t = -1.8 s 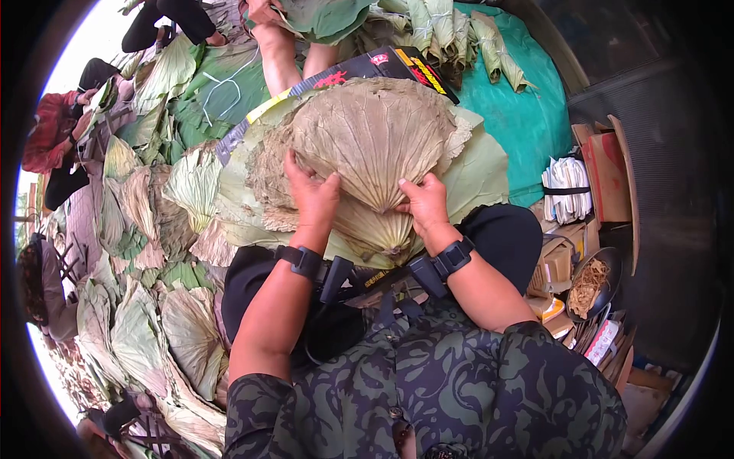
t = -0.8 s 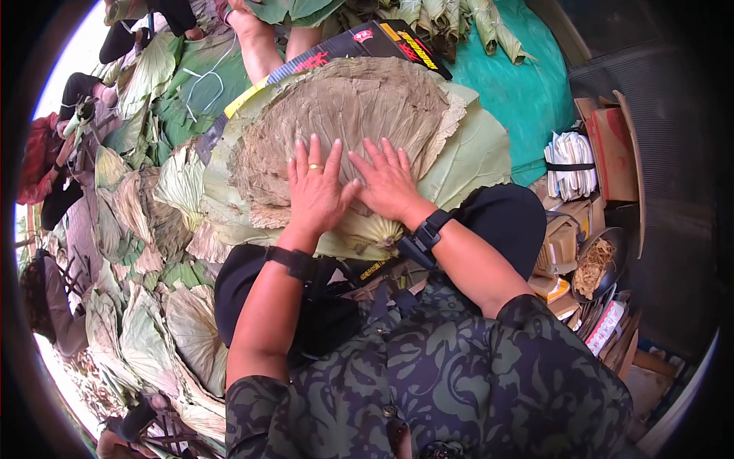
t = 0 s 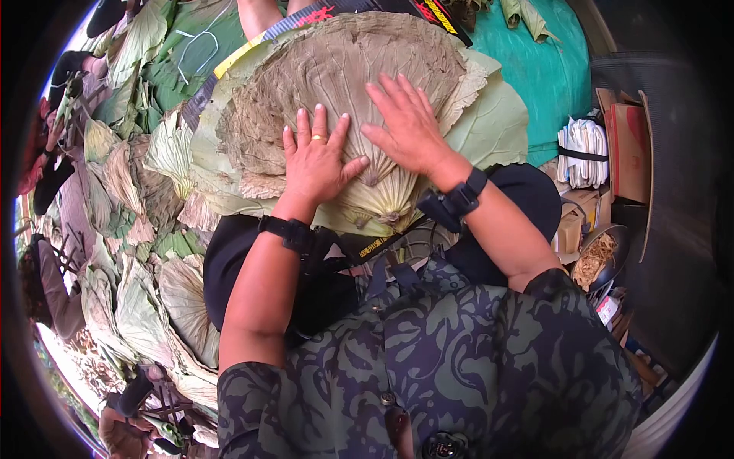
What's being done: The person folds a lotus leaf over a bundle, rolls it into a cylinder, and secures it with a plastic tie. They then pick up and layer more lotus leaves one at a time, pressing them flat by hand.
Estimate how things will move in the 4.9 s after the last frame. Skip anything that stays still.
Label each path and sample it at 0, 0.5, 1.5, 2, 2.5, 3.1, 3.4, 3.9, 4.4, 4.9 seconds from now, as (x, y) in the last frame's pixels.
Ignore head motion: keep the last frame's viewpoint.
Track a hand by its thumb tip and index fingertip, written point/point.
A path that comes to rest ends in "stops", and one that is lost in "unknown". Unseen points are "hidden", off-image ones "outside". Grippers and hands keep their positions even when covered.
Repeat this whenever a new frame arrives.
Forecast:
wide green lotus leaf with tan center patch: hidden hidden outside outside outside (367, 70) (363, 103) (352, 101) stops
left hand: (366, 159)/(343, 115) (361, 158)/(338, 115) (332, 137)/(302, 98) (312, 128)/(291, 93) (301, 103)/(277, 81) (237, 131)/(277, 110) (279, 143)/(274, 140) (259, 165)/(260, 158) (297, 177)/(240, 167) (362, 150)/(331, 118)
right hand: (366, 129)/(371, 85) (364, 161)/(367, 119) (364, 50)/(354, 66) (352, 10)/(351, 16) outside (342, 167)/(342, 157) (358, 179)/(362, 161) (443, 133)/(456, 125) (439, 112)/(472, 78) (379, 109)/(377, 76)

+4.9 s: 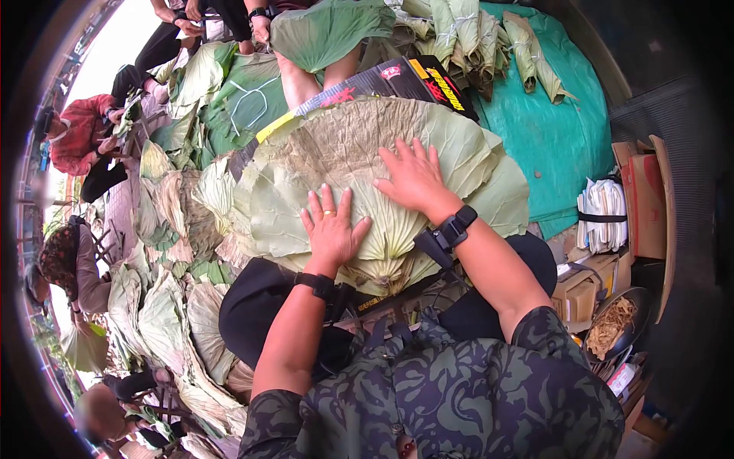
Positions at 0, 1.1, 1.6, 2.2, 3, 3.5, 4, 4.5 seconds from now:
green lotus leaf with brown side patch: (327, 31) (327, 31) (371, 73) (354, 169) (355, 178) (355, 176) (372, 173) (364, 173)
left hand: (368, 220)/(346, 190) (364, 183)/(332, 135) (332, 98)/(334, 87) (341, 232)/(354, 222) (325, 244)/(321, 237) (325, 213)/(301, 188) (390, 226)/(373, 190) (393, 234)/(372, 191)
right hand: (382, 185)/(384, 155) (420, 205)/(415, 172) (442, 208)/(439, 184) (431, 171)/(438, 156) (391, 244)/(378, 209) (394, 241)/(382, 210) (445, 139)/(455, 120) (431, 172)/(432, 143)

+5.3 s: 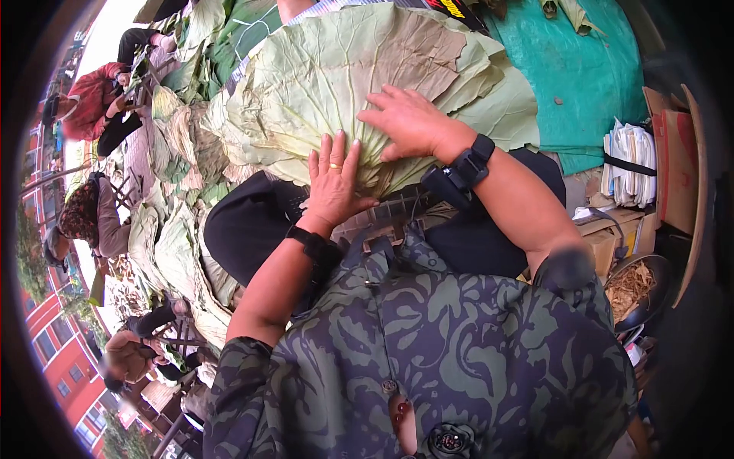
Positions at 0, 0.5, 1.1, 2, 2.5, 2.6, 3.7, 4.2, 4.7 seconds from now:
left hand: (372, 202)/(357, 142) (370, 202)/(355, 154) (368, 186)/(359, 140) (299, 75)/(273, 55) (344, 137)/(329, 106) (344, 138)/(329, 107) (357, 139)/(347, 111) stops
right hand: (389, 154)/(362, 114) (388, 171)/(365, 139) (383, 155)/(363, 125) (376, 146)/(366, 127) (404, 105)/(402, 102) (404, 105)/(401, 103) (445, 84)/(440, 77) (379, 142)/(371, 120) (377, 116)/(376, 101)

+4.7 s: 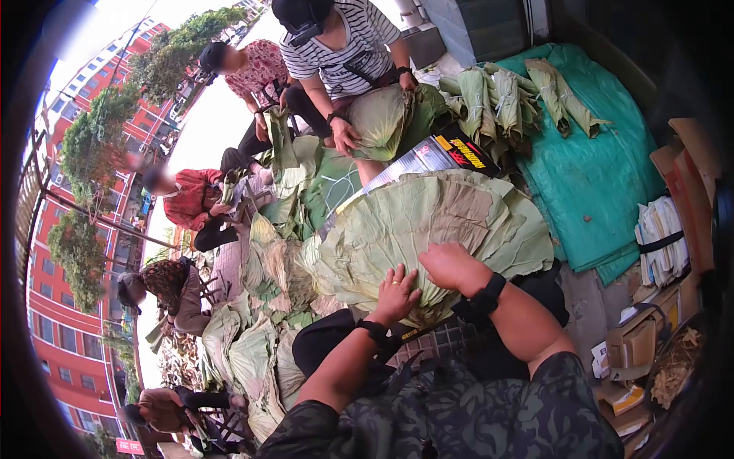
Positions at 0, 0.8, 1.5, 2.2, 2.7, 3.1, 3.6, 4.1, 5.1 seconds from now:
brownish-green veined lotus leaf: (376, 120) (376, 120) (393, 166) (392, 218) (409, 235) (416, 240) stops
left hand: (420, 292)/(414, 270) (399, 255)/(385, 236) (381, 204)/(381, 202) (369, 271)/(375, 265) (372, 273)/(367, 277) (371, 271)/(367, 277) (352, 258)/(346, 260) (357, 264)/(332, 254) (421, 246)/(402, 216)
right hand: (430, 274)/(430, 263) (425, 269)/(424, 261) (427, 264)/(425, 264) (425, 220)/(424, 217) (436, 231)/(439, 225) (448, 235)/(455, 229) (419, 282)/(412, 259) (423, 282)/(416, 261) (446, 267)/(448, 255)

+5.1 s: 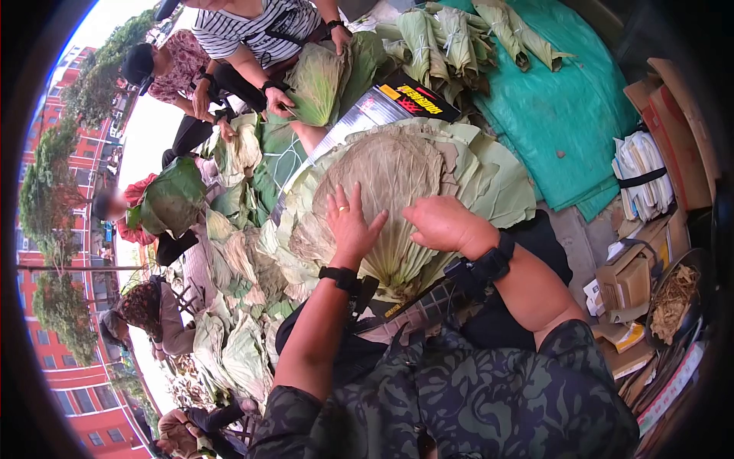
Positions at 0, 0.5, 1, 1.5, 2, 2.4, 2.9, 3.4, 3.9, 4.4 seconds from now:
yellow-green and brown lotus leaf: (315, 83) (315, 83) (315, 83) (346, 119) (233, 107) (349, 206) (363, 214) (356, 217) (361, 215) (366, 212)
left hand: (383, 213)/(356, 184) (375, 201)/(350, 180) (332, 153)/(288, 122) (320, 145)/(321, 146) (237, 195)/(242, 191) (358, 261)/(369, 259) (370, 272)/(365, 273) (367, 277)/(361, 277) (300, 230)/(299, 230) (352, 239)/(330, 216)
right hand: (417, 235)/(417, 221) (416, 228)/(415, 215) (413, 231)/(412, 218) (411, 227)/(411, 218) (405, 233)/(403, 218) (395, 201)/(396, 197) (404, 200)/(412, 182) (390, 269)/(373, 243) (396, 266)/(376, 245) (398, 268)/(377, 245)

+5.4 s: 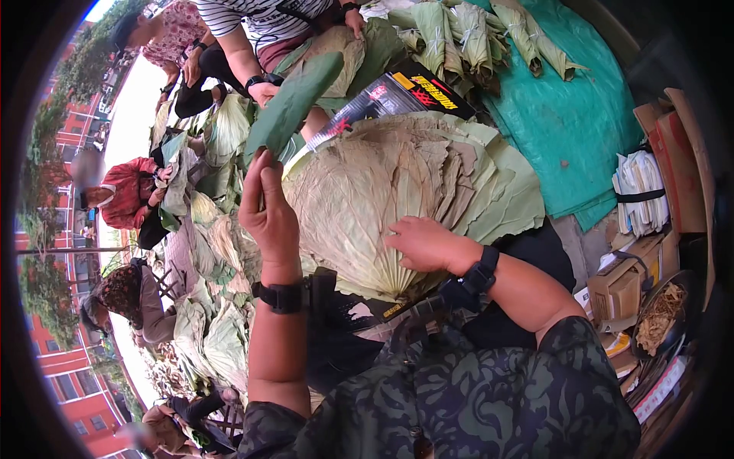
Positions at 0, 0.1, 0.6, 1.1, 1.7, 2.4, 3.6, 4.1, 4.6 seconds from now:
green wedge-shaped lotus leaf piece: (292, 106) (309, 129) (380, 201) (372, 196) (374, 204) (374, 204) (374, 204) hidden hidden
small dried tan lotus leaf piece: (342, 57) (342, 57) (342, 57) (342, 57) (342, 57) (342, 57) (276, 68) (351, 208) (357, 204)
left hand: (263, 171)/(265, 152) (307, 222)/(305, 200) (383, 283)/(369, 265) (361, 257)/(332, 242) (365, 211)/(341, 183) (412, 176)/(399, 146) (277, 185)/(275, 176) (388, 271)/(386, 261) (372, 259)/(365, 246)
right hand: (408, 264)/(388, 245) (402, 252)/(392, 232) (417, 176)/(411, 193) (406, 202)/(404, 193) (395, 242)/(387, 212) (409, 247)/(404, 226) (406, 239)/(403, 223) (405, 198)/(409, 184) (393, 239)/(380, 216)

